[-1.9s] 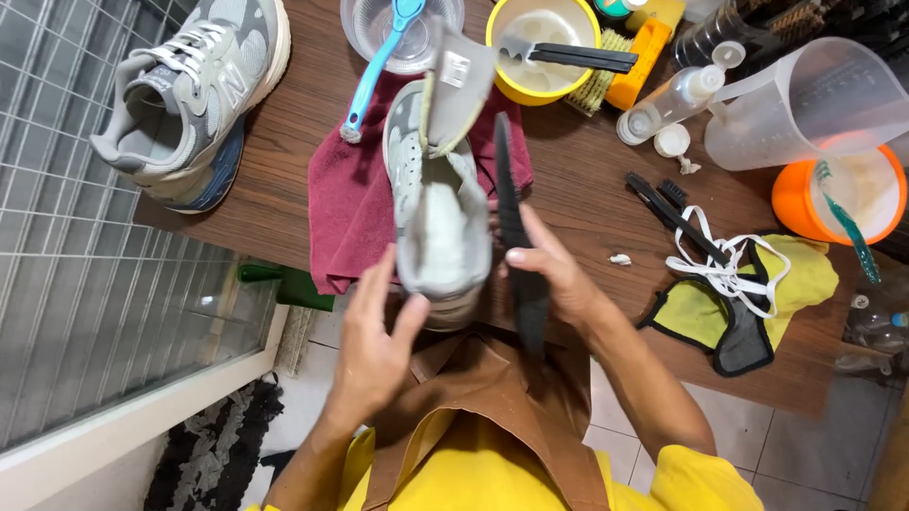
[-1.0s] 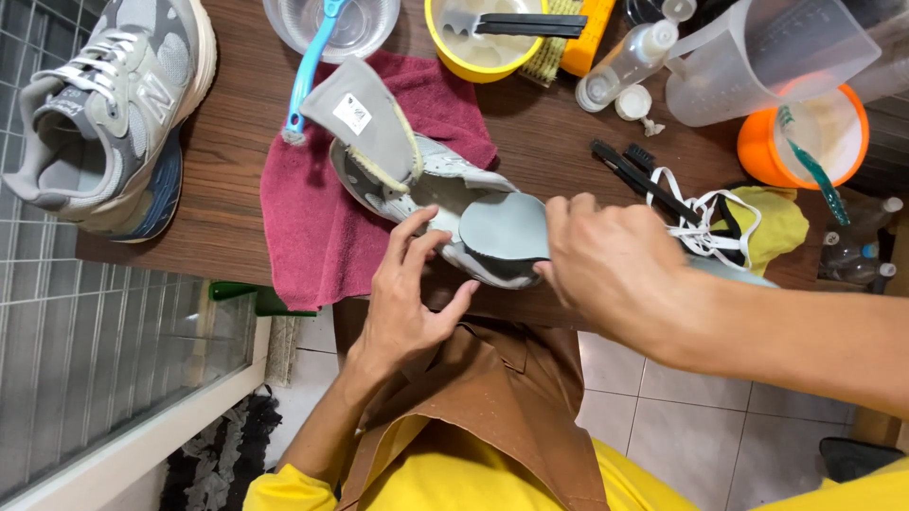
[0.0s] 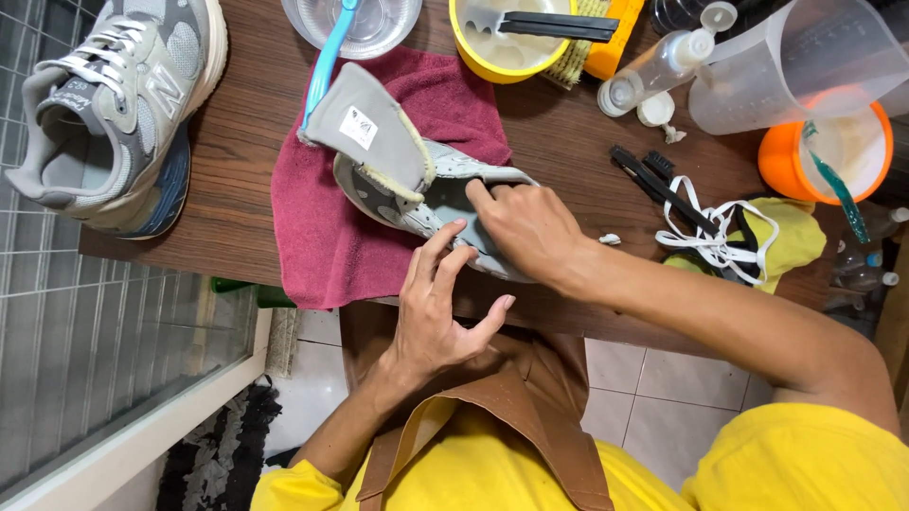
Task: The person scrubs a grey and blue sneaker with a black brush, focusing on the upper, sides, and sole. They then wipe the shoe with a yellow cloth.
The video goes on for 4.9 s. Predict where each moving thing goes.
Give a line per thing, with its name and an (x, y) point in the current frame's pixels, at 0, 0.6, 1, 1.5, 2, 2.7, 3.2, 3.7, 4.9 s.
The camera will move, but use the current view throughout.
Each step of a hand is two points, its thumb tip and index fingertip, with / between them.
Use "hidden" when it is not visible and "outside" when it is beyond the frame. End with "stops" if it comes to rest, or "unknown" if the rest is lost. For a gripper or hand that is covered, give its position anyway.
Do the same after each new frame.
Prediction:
unlaced grey and blue sneaker: (433, 202) (443, 205) (441, 205) (447, 198) (446, 197) (456, 202) (423, 209) (419, 208) (570, 240)
grey insole: (462, 210) (491, 224) (489, 220) (480, 211) (474, 211) (514, 234) (440, 257) (436, 242) hidden
black scrubbing brush: (663, 192) (663, 192) (663, 192) (663, 192) (663, 192) (663, 192) (663, 192) (646, 171) (714, 276)
left hand: (511, 296)/(480, 249) (549, 313)/(537, 278) (545, 319)/(543, 276) (499, 317)/(539, 252) (511, 316)/(530, 262) (526, 315)/(501, 234) (423, 226)/(376, 194) (491, 325)/(468, 311) (576, 288)/(616, 255)
right hand: (496, 211)/(488, 204) (547, 224)/(549, 219) (562, 261)/(560, 227) (566, 279)/(561, 226) (562, 278)/(563, 228) (536, 287)/(559, 234) (455, 331)/(490, 289) (649, 173)/(651, 160) (748, 266)/(672, 236)

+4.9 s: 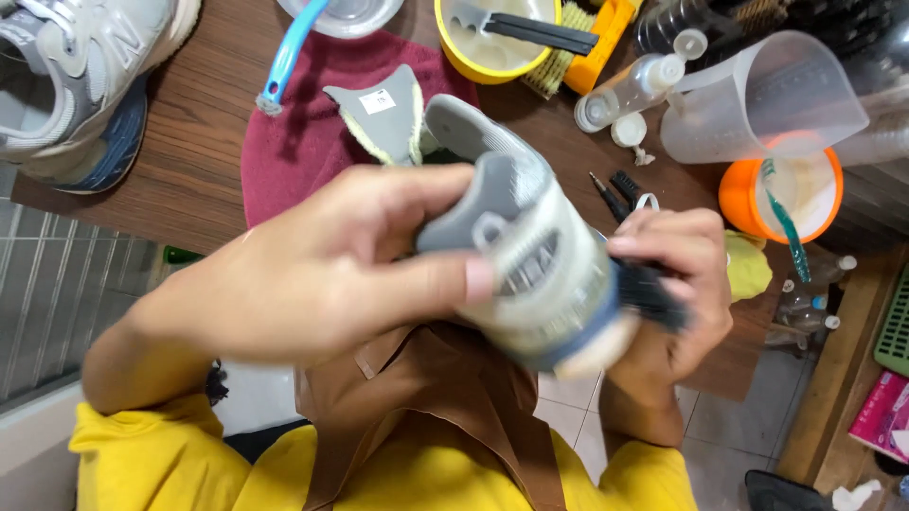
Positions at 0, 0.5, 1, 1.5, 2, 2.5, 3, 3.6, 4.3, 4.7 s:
unlaced grey and blue sneaker: (504, 234) (500, 280) (458, 306) (461, 305) (459, 310) (460, 308) (466, 315) stops
black scrubbing brush: (650, 291) (615, 228) (563, 261) (596, 245) (587, 246) (578, 269) (649, 223) (624, 246) (671, 203) (666, 215)
left hand: (500, 280)/(550, 256) (505, 298)/(501, 274) (486, 235)/(493, 255) (493, 237)/(480, 260) (492, 240)/(494, 262) (497, 243)/(495, 265) (505, 250)/(493, 275) (503, 250)/(487, 275) stops
right hand: (678, 282)/(617, 248) (635, 220)/(602, 221) (535, 275)/(545, 263) (517, 281)/(542, 265) (503, 287)/(539, 274) (498, 320)/(519, 299) (547, 261)/(581, 244) (543, 303)/(569, 282) (594, 215)/(637, 216) (574, 233)/(605, 228)

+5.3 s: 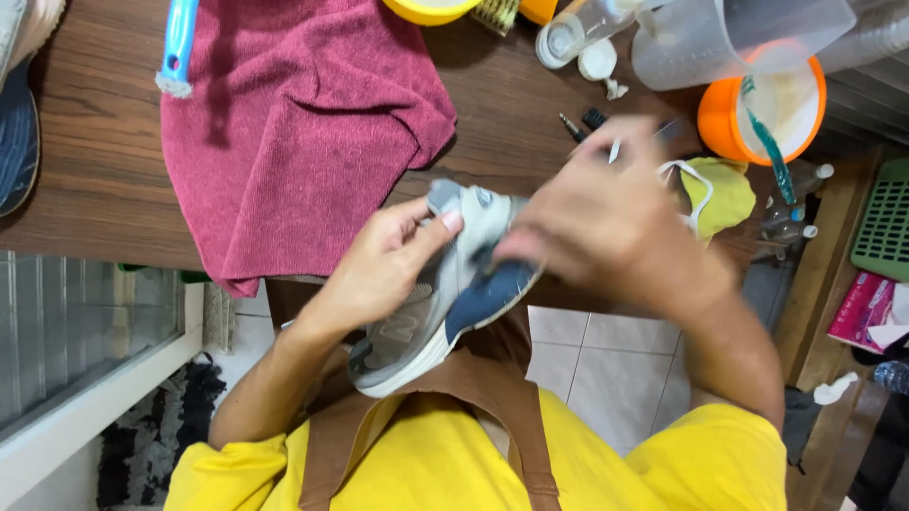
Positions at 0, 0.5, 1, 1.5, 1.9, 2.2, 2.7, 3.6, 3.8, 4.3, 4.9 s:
unlaced grey and blue sneaker: (438, 291) (443, 288) (442, 290) (432, 290) (430, 293) (442, 299) (444, 311) (456, 320) (454, 324) (453, 336) (416, 361)
black scrubbing brush: (575, 196) (655, 119) (632, 151) (558, 224) (584, 192) (596, 174) (563, 216) (589, 185) (568, 209) (585, 200) (627, 241)
left hand: (460, 216)/(481, 223) (453, 208)/(465, 228) (464, 213)/(478, 231) (460, 204)/(477, 217) (459, 212)/(486, 217) (462, 229)/(449, 268) (458, 240)/(421, 280) (461, 262)/(411, 300) (453, 265)/(409, 306) (448, 305)/(401, 347) outside/(387, 473)
right hand: (489, 252)/(524, 227) (548, 141)/(589, 138) (524, 185)/(558, 187) (474, 290)/(503, 265) (494, 251)/(531, 224) (503, 236)/(544, 203) (488, 290)/(528, 245) (512, 242)/(556, 200) (494, 280)/(536, 232) (518, 246)/(566, 212) (631, 227)/(627, 225)

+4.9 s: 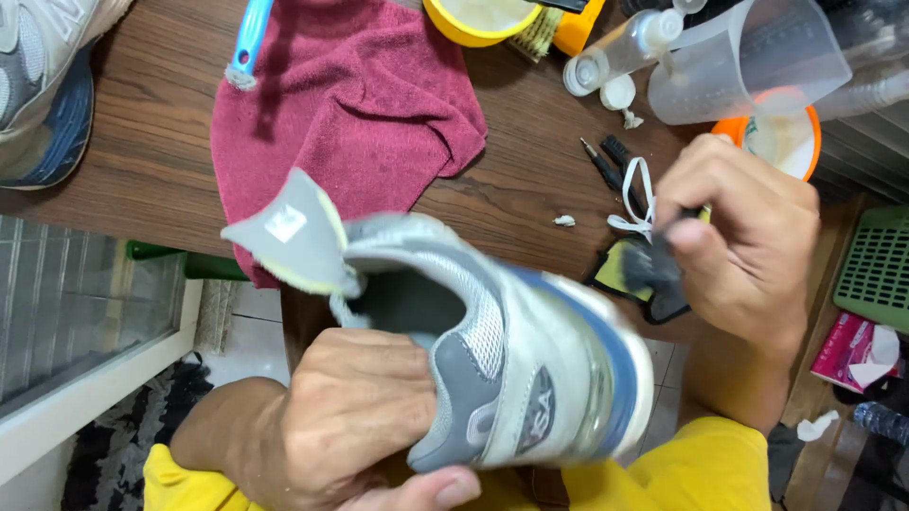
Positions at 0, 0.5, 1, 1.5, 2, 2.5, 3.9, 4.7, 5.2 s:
unlaced grey and blue sneaker: (483, 341) (492, 287) (499, 294) (492, 290) (497, 293) (488, 288) (504, 302) (473, 311) (467, 310)
grey insole: hidden (452, 266) (453, 265) (452, 267) (454, 274) (461, 282) (465, 289) (455, 312) (445, 318)
black scrubbing brush: (668, 248) (672, 302) (721, 185) (667, 284) (705, 189) (662, 295) (675, 191) (595, 330) (617, 290)
left hand: (469, 478)/(451, 444) (500, 353)/(511, 294) (491, 354)/(503, 291) (486, 362)/(494, 296) (486, 371)/(487, 307) (503, 376)/(511, 330) (495, 382)/(493, 355) (479, 414)/(475, 384) (469, 414)/(466, 396)
right hand: (678, 232)/(663, 236) (584, 339)/(623, 345) (658, 164)/(687, 203) (615, 301)/(649, 331) (653, 181)/(679, 215) (586, 325)/(629, 351) (610, 173)/(620, 207) (583, 325)/(585, 353) (595, 271)/(606, 308)

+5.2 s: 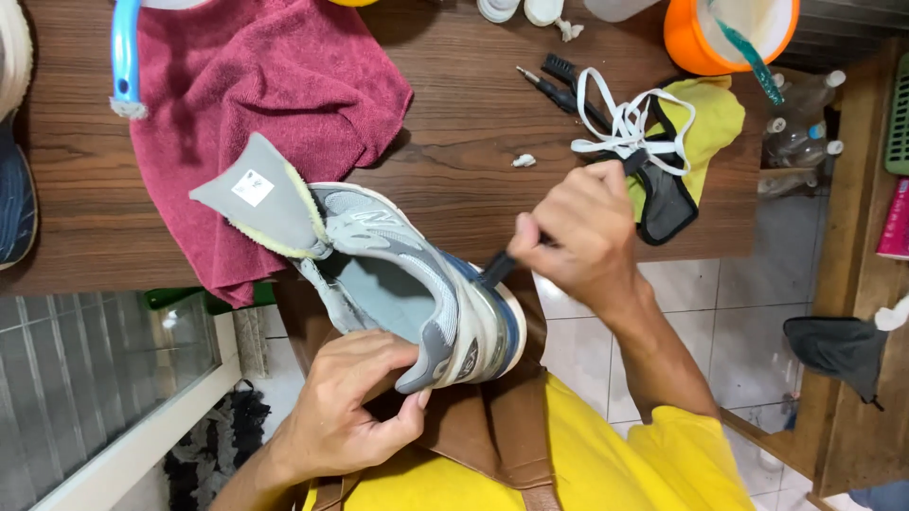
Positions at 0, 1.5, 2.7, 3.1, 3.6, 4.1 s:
unlaced grey and blue sneaker: (405, 281) (393, 264) (352, 283) stops
black scrubbing brush: (561, 220) (547, 195) (476, 218) (446, 266) (465, 199) (447, 305)
left hand: (429, 385)/(422, 368) (419, 364)/(410, 378) (388, 388)/(340, 409) (387, 389)/(354, 413) (386, 387)/(353, 408) (385, 382)/(361, 407)
right hand: (532, 206)/(555, 242) (497, 182)/(522, 211) (420, 218)/(463, 246) (414, 282)/(445, 298) (427, 198)/(449, 229) (411, 332)/(453, 337)

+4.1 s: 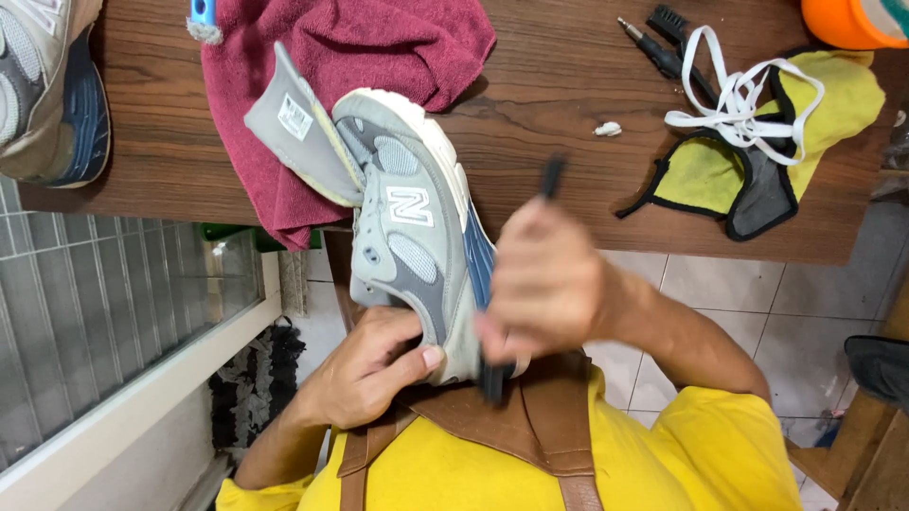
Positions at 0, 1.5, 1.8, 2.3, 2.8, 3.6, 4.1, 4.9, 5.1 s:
unlaced grey and blue sneaker: (419, 238) (407, 235) (410, 232) (408, 228) (413, 228) (403, 216) (407, 213) stops
black scrubbing brush: (521, 281) (525, 180) (538, 165) (489, 235) (534, 180) (517, 249) (495, 271) (534, 149) (477, 228)
left hand: (442, 350)/(412, 370) (395, 343)/(356, 355) (402, 336)/(356, 344) (402, 334)/(380, 356) (380, 305)/(362, 335) (327, 321)/(466, 322) (349, 314)/(444, 344) (351, 294)/(395, 333) (371, 274)/(424, 288)
right hand: (480, 304)/(521, 316) (501, 176)/(524, 215) (489, 153)/(527, 191) (460, 245)/(481, 272) (510, 179)/(526, 213) (454, 270)/(496, 294) (426, 315)/(478, 320) (508, 159)/(523, 182) (426, 249)/(472, 260)

